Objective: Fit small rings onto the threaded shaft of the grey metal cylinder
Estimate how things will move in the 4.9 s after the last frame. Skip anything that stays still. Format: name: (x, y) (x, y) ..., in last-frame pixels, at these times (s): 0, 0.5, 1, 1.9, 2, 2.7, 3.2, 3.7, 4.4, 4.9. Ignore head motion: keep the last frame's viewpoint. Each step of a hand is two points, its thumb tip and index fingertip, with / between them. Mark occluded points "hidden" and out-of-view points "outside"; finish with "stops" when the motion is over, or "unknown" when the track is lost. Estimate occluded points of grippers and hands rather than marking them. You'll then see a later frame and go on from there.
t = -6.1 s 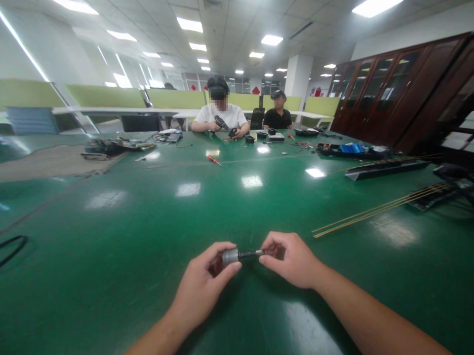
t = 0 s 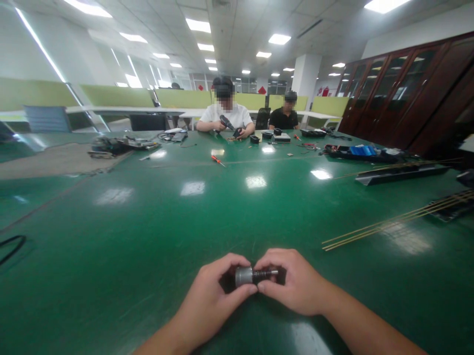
right hand: (260, 290)/(254, 279) (261, 284)/(257, 280) (261, 284)/(259, 282) (263, 285)/(262, 282) (263, 285)/(262, 281) (263, 282)/(264, 281) (263, 281)/(266, 280) (265, 279)/(267, 279) (267, 275)/(269, 276) (268, 273)/(270, 275)

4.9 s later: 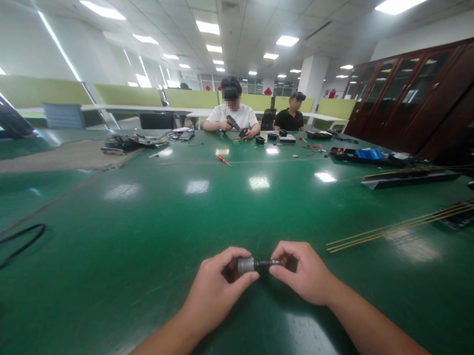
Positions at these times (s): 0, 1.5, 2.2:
grey metal cylinder with threaded shaft: (249, 264) (246, 261) (240, 255)
left hand: (255, 273)/(251, 261) (253, 269)/(248, 257) (247, 257)/(235, 257)
right hand: (272, 270)/(275, 271) (275, 266)/(277, 267) (283, 240)/(285, 242)

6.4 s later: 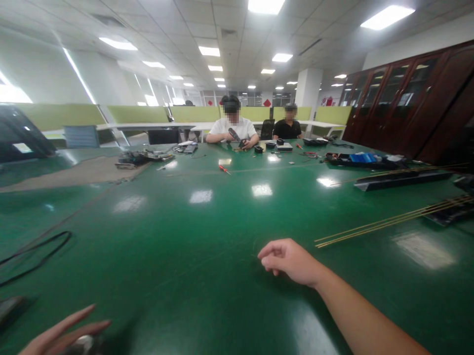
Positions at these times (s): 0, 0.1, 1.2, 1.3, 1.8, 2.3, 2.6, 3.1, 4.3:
grey metal cylinder with threaded shaft: hidden (176, 298) (243, 264) (243, 264) (246, 267) stops
right hand: (261, 265)/(259, 261) (262, 268)/(258, 260) (257, 275)/(250, 262) (257, 276)/(249, 263) (256, 275)/(251, 268) (257, 272)/(254, 269) (257, 273)/(255, 270) (259, 274)/(257, 271) (260, 274)/(259, 272)

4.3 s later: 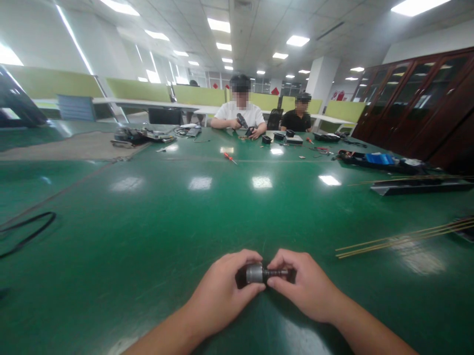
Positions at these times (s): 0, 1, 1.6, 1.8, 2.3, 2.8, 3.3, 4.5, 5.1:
grey metal cylinder with threaded shaft: (258, 273) (258, 271) (256, 268) (256, 267) (256, 266) (255, 264) (254, 263) stops
left hand: (259, 287)/(263, 268) (260, 284)/(264, 268) (261, 280)/(263, 267) (261, 279)/(263, 266) (259, 276)/(262, 262) (258, 274)/(260, 261) (257, 273)/(260, 259) stops
right hand: (271, 282)/(270, 281) (272, 279)/(273, 278) (274, 276)/(273, 273) (274, 274)/(274, 272) (273, 271)/(274, 270) (274, 270)/(275, 268) (276, 268)/(276, 267) (279, 267)/(278, 266) (280, 266)/(280, 265)

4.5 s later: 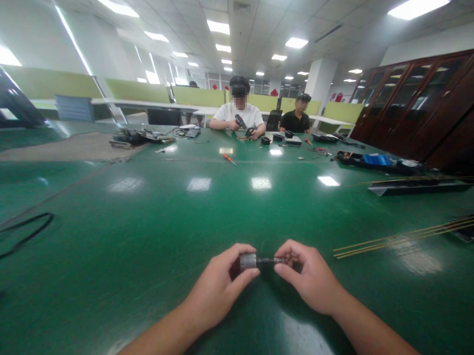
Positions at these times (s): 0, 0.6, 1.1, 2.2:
grey metal cylinder with threaded shaft: (252, 260) (251, 260) (250, 260) (243, 255)
left hand: (256, 269)/(258, 257) (256, 270)/(257, 256) (255, 270)/(257, 258) (250, 263)/(241, 253)
right hand: (277, 267)/(277, 266) (278, 266)/(278, 265) (279, 265)/(279, 264) (287, 247)/(289, 245)

